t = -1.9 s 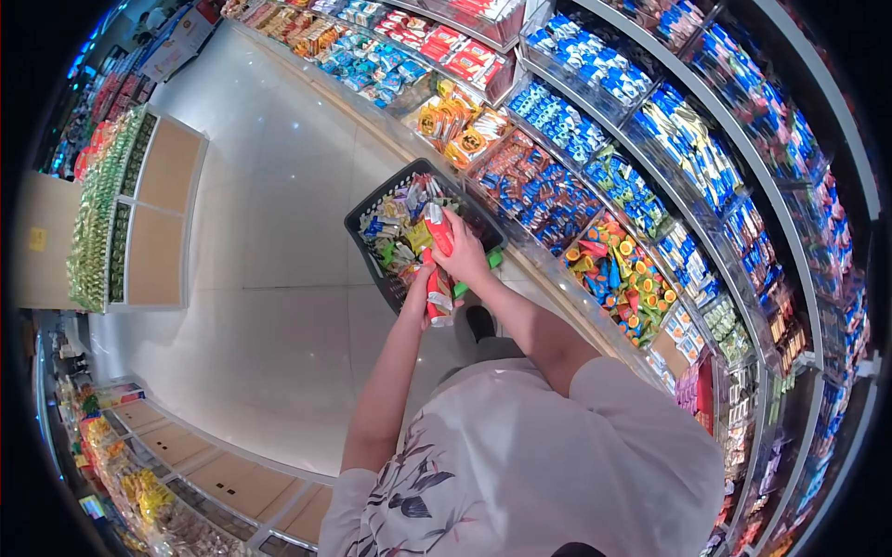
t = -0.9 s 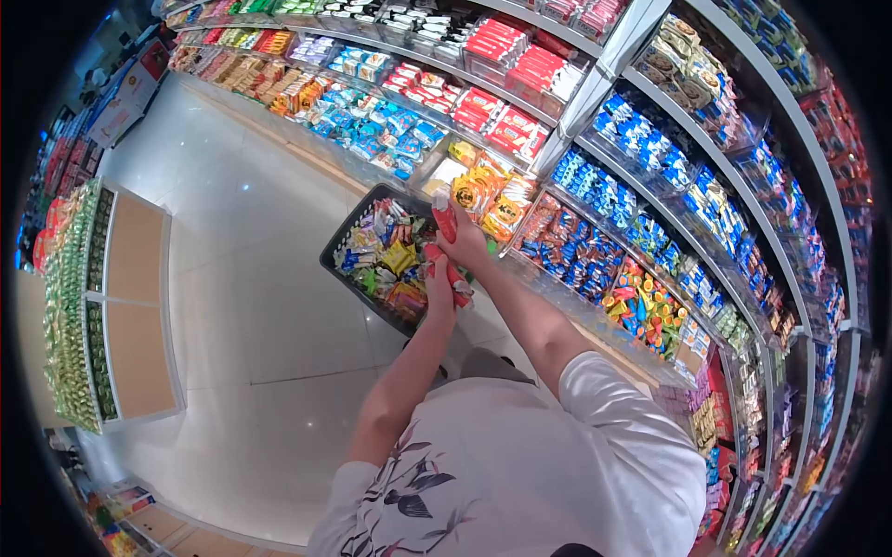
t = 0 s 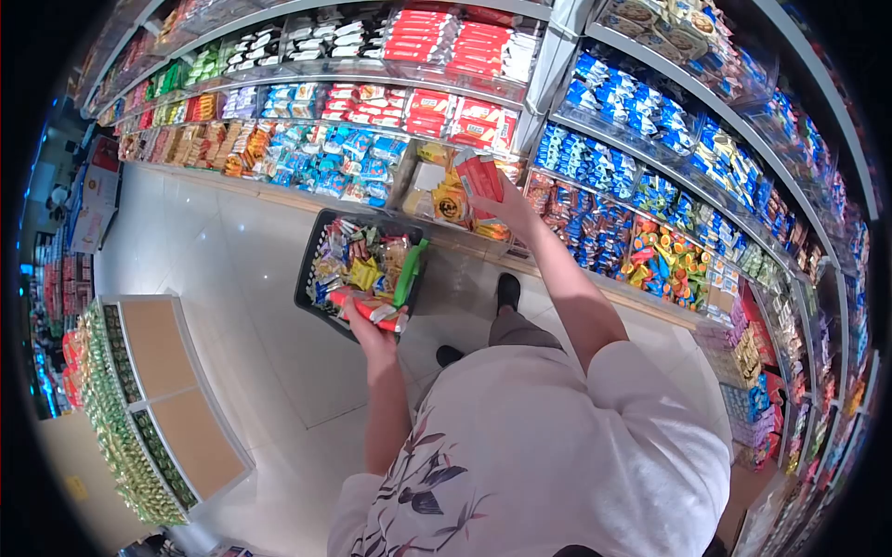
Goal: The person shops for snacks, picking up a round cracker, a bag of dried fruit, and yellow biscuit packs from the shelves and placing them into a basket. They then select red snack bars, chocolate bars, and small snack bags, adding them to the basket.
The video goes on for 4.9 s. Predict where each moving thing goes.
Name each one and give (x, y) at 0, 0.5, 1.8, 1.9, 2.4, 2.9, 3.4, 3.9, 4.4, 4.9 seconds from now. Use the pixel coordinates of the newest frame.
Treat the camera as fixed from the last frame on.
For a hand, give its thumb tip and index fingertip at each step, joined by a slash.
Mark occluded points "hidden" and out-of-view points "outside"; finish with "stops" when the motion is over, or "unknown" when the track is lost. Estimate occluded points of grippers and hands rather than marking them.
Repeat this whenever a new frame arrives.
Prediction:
bunch of red wafer packs: (368, 309) (398, 213) (474, 128) (481, 129) (484, 131) (489, 139) (492, 146) (486, 155) (483, 121) (462, 36)
red wafer pack: (479, 182) (549, 152) (524, 116) (535, 116) (545, 106) (514, 133) (521, 141) (542, 139) (490, 141) (465, 45)
left hand: (347, 298)/(360, 287) (374, 201)/(393, 192) (466, 119)/(481, 116) (468, 121)/(483, 117) (475, 122)/(484, 117) (473, 108)/(497, 112) (495, 118)/(505, 119) (464, 123)/(488, 125) (454, 95)/(492, 104) (445, 44)/(429, 23)
right hand: (470, 197)/(476, 170) (551, 148)/(540, 141) (539, 100)/(525, 100) (544, 101)/(529, 101) (554, 92)/(539, 91) (517, 114)/(510, 112) (521, 126)/(507, 126) (543, 128)/(525, 126) (471, 139)/(485, 113) (466, 64)/(467, 21)

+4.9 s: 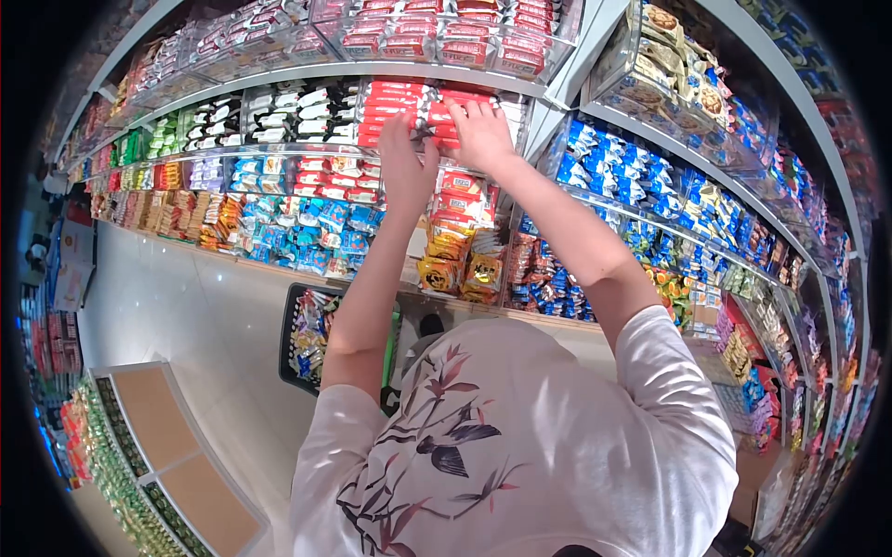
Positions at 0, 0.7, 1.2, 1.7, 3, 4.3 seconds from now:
bunch of red wafer packs: (446, 123) (461, 128) (470, 123) (475, 125) (466, 125) (451, 136)
red wafer pack: (449, 130) (463, 139) (467, 136) (472, 140) (461, 140) (449, 151)
black shopping basket with green handle: (315, 336) (315, 336) (315, 336) (315, 336) (315, 336) (330, 350)
left hand: (429, 139)/(410, 114) (455, 153)/(443, 107) (462, 154)/(467, 107) (454, 160)/(467, 107) (438, 153)/(454, 112) (370, 454)/(366, 456)
right hand: (450, 152)/(448, 99) (465, 156)/(484, 101) (479, 141)/(512, 119) (477, 153)/(511, 119) (463, 161)/(475, 121) (394, 348)/(386, 342)

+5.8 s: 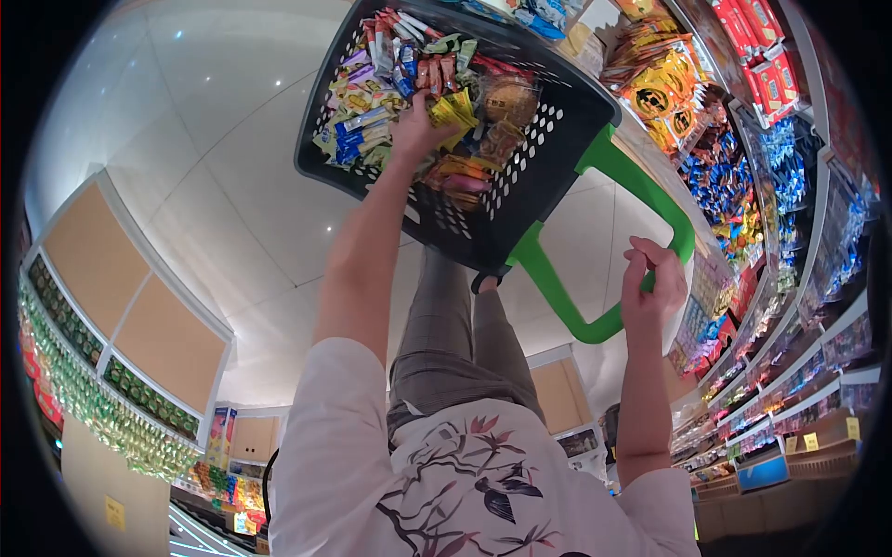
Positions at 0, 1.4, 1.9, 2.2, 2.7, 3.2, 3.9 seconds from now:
black shopping basket with green handle: (453, 132) (444, 120) (439, 119) (443, 118) (454, 118) stops
yellow biscuit packs: (450, 117) (479, 187) stops
yellow biscuit pack: (463, 106) (458, 116) (467, 167) (485, 180) stops
bunch of reddish-brown snack packs: (436, 75) (436, 75) (436, 75) (438, 68) (434, 71) (433, 76) (402, 87)
left hand: (455, 129)/(424, 96) (457, 131)/(440, 111) (488, 180)/(473, 172) (464, 75)/(442, 49) (458, 74)/(413, 48) (449, 91)/(422, 53) (425, 93)/(406, 82)
right hand: (640, 253)/(636, 242) (645, 263)/(642, 252) (645, 261)/(641, 250) (645, 262)/(642, 252) (645, 263)/(645, 254) (643, 266)/(643, 256) (649, 264)/(657, 262)

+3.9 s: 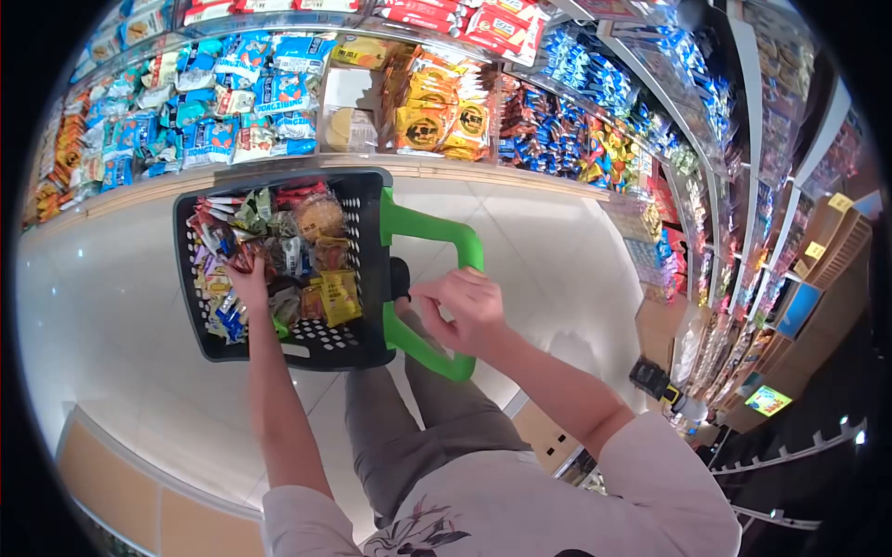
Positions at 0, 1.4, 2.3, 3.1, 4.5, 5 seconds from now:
bunch of reddish-brown snack packs: (243, 256) (628, 185) (612, 182) (502, 110) (500, 104) (504, 102)
left hand: (254, 255)/(239, 254) (668, 204)/(651, 184) (636, 180)/(617, 166) (520, 121)/(508, 123) (519, 114)/(511, 104) (527, 164)/(518, 160)
right hand: (429, 297)/(423, 294) (673, 192)/(660, 169) (632, 199)/(629, 169) (513, 116)/(509, 92) (511, 115)/(511, 92) (530, 148)/(530, 129)

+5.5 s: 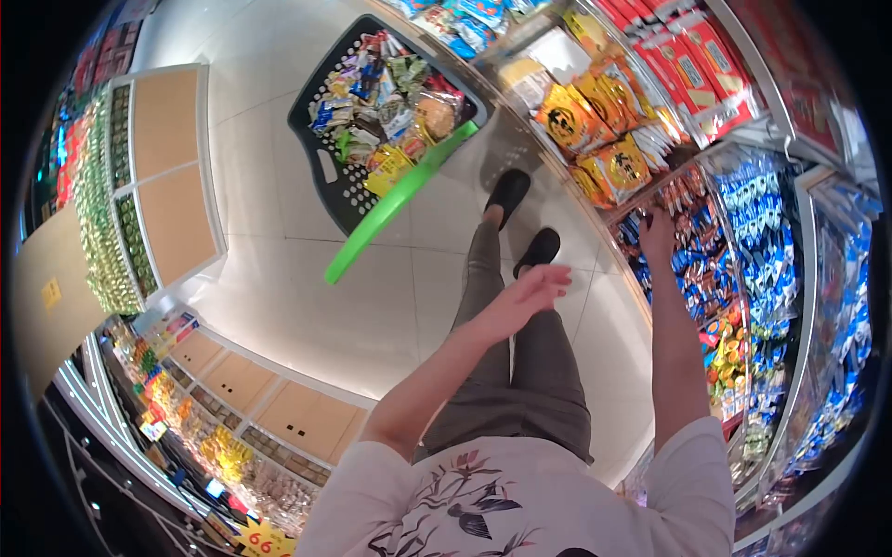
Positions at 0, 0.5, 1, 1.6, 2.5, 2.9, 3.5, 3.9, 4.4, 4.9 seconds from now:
blue and brown chocolate pack: hidden hidden (368, 71) (375, 74) (294, 151) (391, 178) (672, 350) (693, 322) (702, 302) (712, 308)
brown and blue chocolate pack: hidden hidden (361, 70) (366, 76) (302, 178) (316, 147) (643, 289) (684, 294) (698, 276) (704, 271)
left hand: (555, 290)/(567, 270) (298, 139)/(310, 135) (371, 77)/(358, 71) (374, 79)/(367, 78) (303, 155)/(319, 152) (297, 151)/(322, 114) (644, 292)/(647, 267) (682, 301)/(689, 289) (682, 292)/(693, 289) (696, 275)/(706, 262)
right hand: (645, 219)/(651, 208) (541, 251)/(543, 233) (321, 196)/(311, 177) (327, 196)/(319, 176) (318, 137)/(337, 116) (432, 178)/(441, 155) (677, 355)/(679, 342) (690, 322)/(695, 316) (693, 311)/(699, 300) (706, 311)/(706, 305)

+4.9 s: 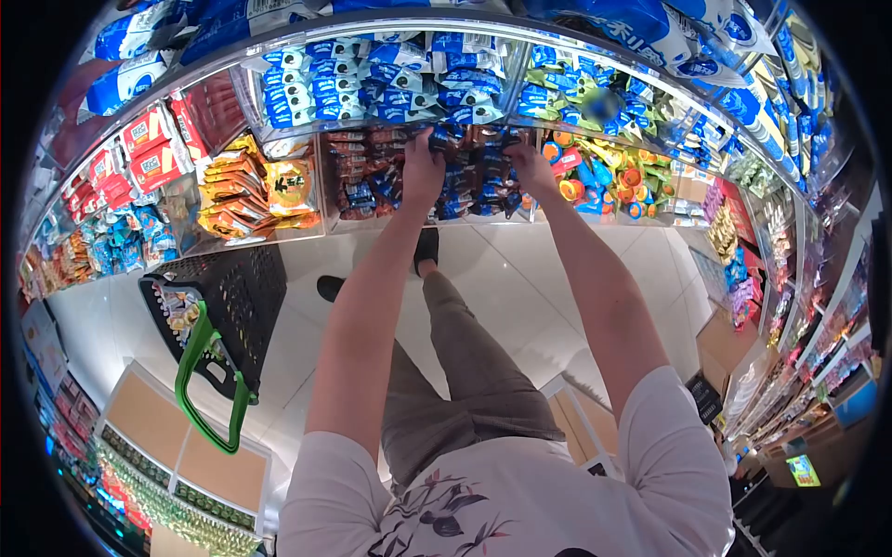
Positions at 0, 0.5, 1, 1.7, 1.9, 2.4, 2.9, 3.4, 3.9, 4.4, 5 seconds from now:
blue and brown chocolate pack: (511, 145) (493, 147) hidden hidden hidden hidden hidden hidden hidden hidden hidden
bunch of pale green snack bags: (180, 285) (180, 285) (180, 285) (180, 285) (180, 285) (178, 283) (178, 276) (178, 279) (174, 348) (199, 435) (269, 493)
left hand: (438, 155)/(432, 133) (450, 150)/(440, 139) (311, 337)/(315, 328) (177, 369)/(180, 363) (177, 312)/(178, 308) (185, 286)/(174, 290) (185, 273)/(172, 280) (183, 276)/(173, 284) (167, 351)/(170, 342) (195, 443)/(194, 430) (271, 507)/(263, 491)
right hand: (512, 154)/(508, 148) (510, 154)/(513, 142) (389, 301)/(383, 293) (178, 426)/(170, 423) (182, 417)/(174, 415) (183, 417)/(173, 412) (185, 416)/(177, 413) (186, 417)/(176, 412) (180, 417)/(172, 416) (185, 425)/(181, 415) (223, 453)/(220, 442)

